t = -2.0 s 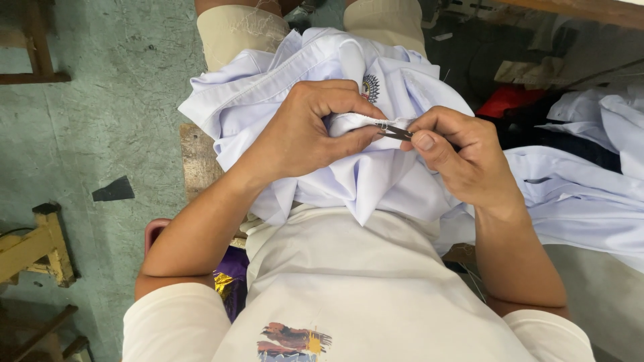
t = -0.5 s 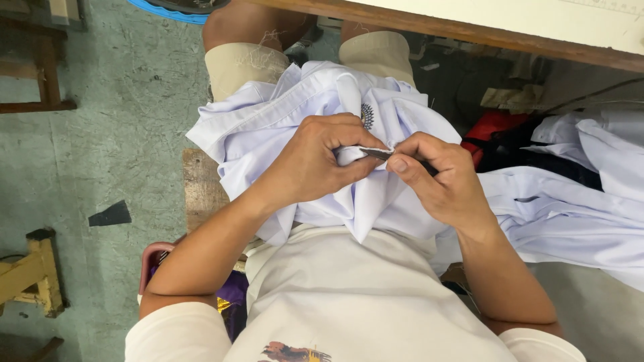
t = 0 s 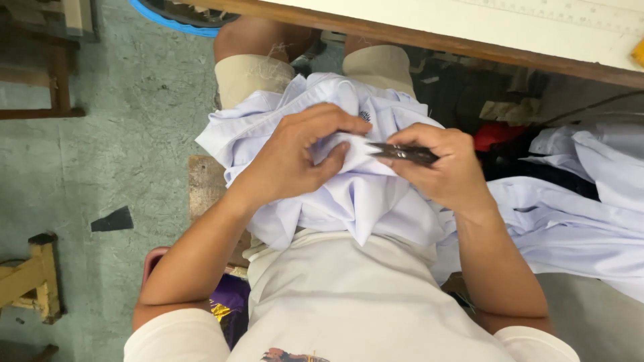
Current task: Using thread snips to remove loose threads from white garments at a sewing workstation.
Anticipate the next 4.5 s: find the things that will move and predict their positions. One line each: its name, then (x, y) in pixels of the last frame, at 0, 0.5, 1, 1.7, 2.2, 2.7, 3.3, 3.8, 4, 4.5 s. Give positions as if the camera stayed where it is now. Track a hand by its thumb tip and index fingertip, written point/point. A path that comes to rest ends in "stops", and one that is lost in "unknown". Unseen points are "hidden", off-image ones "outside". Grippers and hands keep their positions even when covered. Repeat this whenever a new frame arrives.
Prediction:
black thread snips: (404, 153) (491, 198) (560, 216) (414, 167) (420, 163) (419, 182) (408, 175) (401, 175) (399, 173) (405, 176)
white shirt with embroidered badge: (330, 158) (338, 169) (357, 181) (330, 163) (343, 164) (348, 161) (346, 159) (339, 161) stops
left hand: (346, 144)/(372, 131) (425, 184)/(429, 153) (420, 151)/(430, 144) (318, 167)/(330, 157) (361, 146)/(361, 148) (372, 163)/(375, 150) (373, 167)/(382, 157) (376, 172)/(391, 164) (378, 176)/(390, 165) (359, 164)/(365, 159)
right hand: (377, 157)/(384, 146) (461, 206)/(466, 193) (528, 222)/(522, 207) (395, 175)/(397, 170) (399, 170)/(404, 168) (418, 187)/(410, 181) (405, 179)/(401, 177) (398, 178)/(396, 178) (395, 175)/(397, 179) (400, 179)/(401, 181)

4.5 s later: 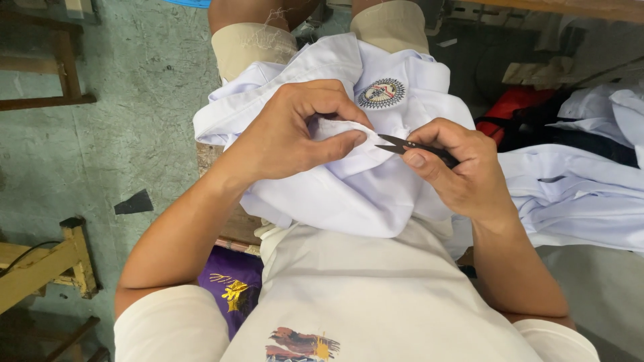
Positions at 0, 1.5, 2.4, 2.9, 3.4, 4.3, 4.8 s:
black thread snips: (416, 149) (414, 147) (459, 143) (452, 162) (440, 157) (432, 158) (418, 152)
white shirt with embroidered badge: (338, 136) (331, 136) (343, 135) (357, 135) (345, 135) (336, 138) (334, 143)
left hand: (364, 137)/(370, 132) (380, 144)/(387, 138) (410, 143)/(412, 135) (405, 146)/(417, 135) (401, 146)/(410, 139) (388, 151)/(401, 142) (378, 156)/(390, 140)
right hand: (410, 152)/(412, 154) (406, 151)/(410, 150) (436, 154)/(442, 137) (448, 165)/(444, 165) (435, 160)/(432, 161) (431, 159)/(419, 165) (420, 149)/(412, 165)

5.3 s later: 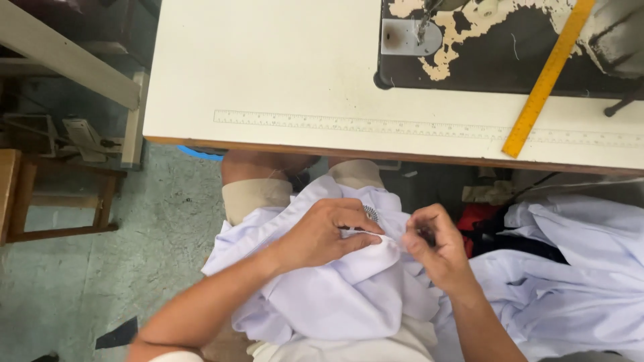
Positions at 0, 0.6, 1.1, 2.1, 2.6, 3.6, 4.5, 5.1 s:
black thread snips: (426, 234) (399, 234) (400, 243) (386, 250) (378, 255) (397, 246) (406, 250) (427, 255)
white shirt with embroidered badge: (332, 261) (316, 266) (319, 262) (308, 268) (306, 268) (310, 269) (314, 273) (314, 278)
left hand: (377, 241)/(386, 231) (340, 234)/(345, 232) (353, 248)/(357, 244) (346, 258)/(341, 259) (340, 259)/(334, 257) (357, 248)/(355, 249) (342, 248)/(339, 244) (350, 251)/(357, 243)
right hand: (408, 235)/(411, 222) (378, 247)/(391, 249) (381, 252)/(388, 257) (357, 262)/(357, 255) (352, 265)/(358, 265) (375, 254)/(390, 257) (382, 259)/(397, 262) (402, 265)/(415, 275)

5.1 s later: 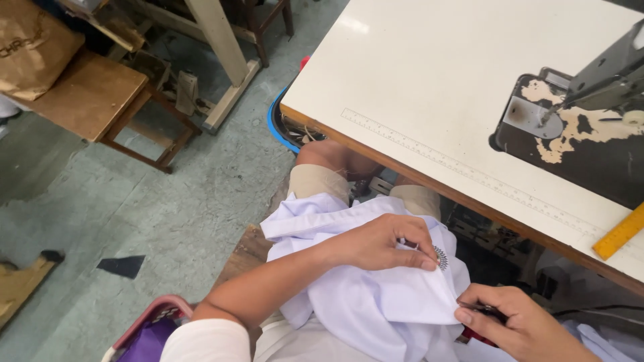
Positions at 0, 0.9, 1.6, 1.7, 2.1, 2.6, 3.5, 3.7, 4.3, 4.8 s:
black thread snips: (483, 311) (476, 288) (523, 298) (508, 302) (458, 275) (453, 268) (466, 278) (474, 270) (474, 291) (488, 288)
white shirt with embroidered badge: (370, 282) (369, 272) (390, 266) (394, 261) (400, 261) (391, 255) (384, 257) (375, 265) (391, 261) (406, 259)
left hand: (431, 266)/(436, 264) (428, 247)/(432, 248) (432, 246)/(431, 244) (433, 243)/(433, 243) (429, 241)/(434, 246) (427, 253)/(438, 248) (424, 252)/(438, 238) (438, 264)/(449, 253) (435, 263)/(438, 253) (440, 267)/(444, 256)
right hand: (454, 309)/(462, 326) (453, 287)/(460, 300) (513, 294)/(510, 288) (482, 300)/(502, 281) (443, 273)/(440, 271) (439, 265)/(438, 268) (450, 276)/(449, 273) (440, 274)/(443, 264) (445, 281)/(447, 290) (477, 289)/(483, 270)

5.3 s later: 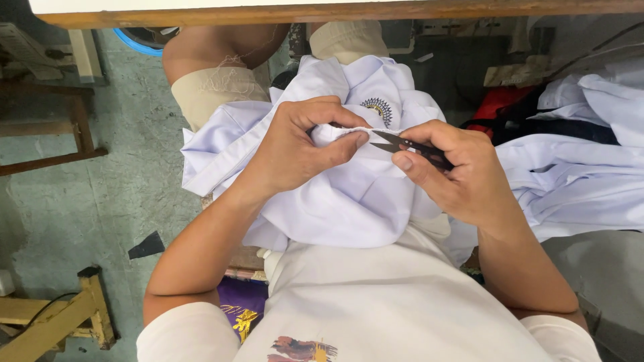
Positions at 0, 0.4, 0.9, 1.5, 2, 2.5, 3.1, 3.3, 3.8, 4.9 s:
black thread snips: (413, 149) (412, 148) (411, 149) (401, 148) (405, 157) (404, 154) (394, 148) (404, 152) stops
left hand: (367, 139)/(373, 131) (369, 145)/(376, 132) (368, 149)/(376, 134) (367, 153)/(377, 145) (366, 153)/(374, 143) (364, 154)/(372, 143) (365, 159)/(373, 145) (358, 154)/(364, 139) (359, 151)/(368, 140) (362, 150)/(371, 145)
right hand: (398, 152)/(393, 145) (400, 152)/(393, 149) (402, 154)/(392, 153) (391, 146)/(387, 155) (394, 160)/(388, 161) (394, 157)/(385, 159) (386, 148)/(380, 155) (394, 156)/(388, 158) stops

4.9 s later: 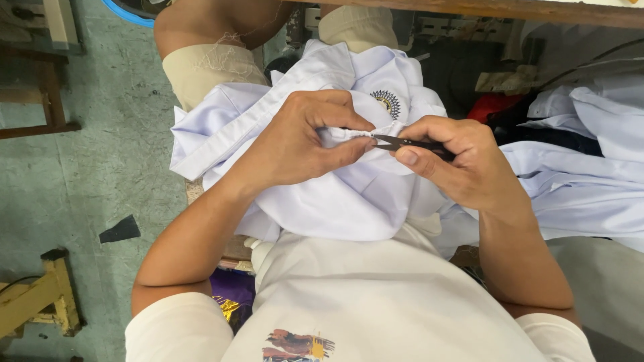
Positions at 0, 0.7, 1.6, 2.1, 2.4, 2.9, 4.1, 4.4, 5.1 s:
black thread snips: (411, 146) (407, 144) (402, 148) (404, 148) (401, 148) (434, 128) (414, 142) (413, 143) (418, 134)
left hand: (371, 142)/(381, 137) (372, 144)/(383, 140) (372, 149)/(384, 145) (374, 149)/(384, 145) (373, 151)/(385, 147) (384, 158)/(378, 140) (373, 138)/(382, 125) stops
right hand: (401, 152)/(391, 150) (398, 148)/(389, 150) (396, 154)/(388, 156) (397, 152)/(390, 156) (392, 151)/(387, 154) (396, 168)/(403, 121) (406, 150)/(405, 148) (406, 149)/(404, 149) (409, 140)/(424, 132)

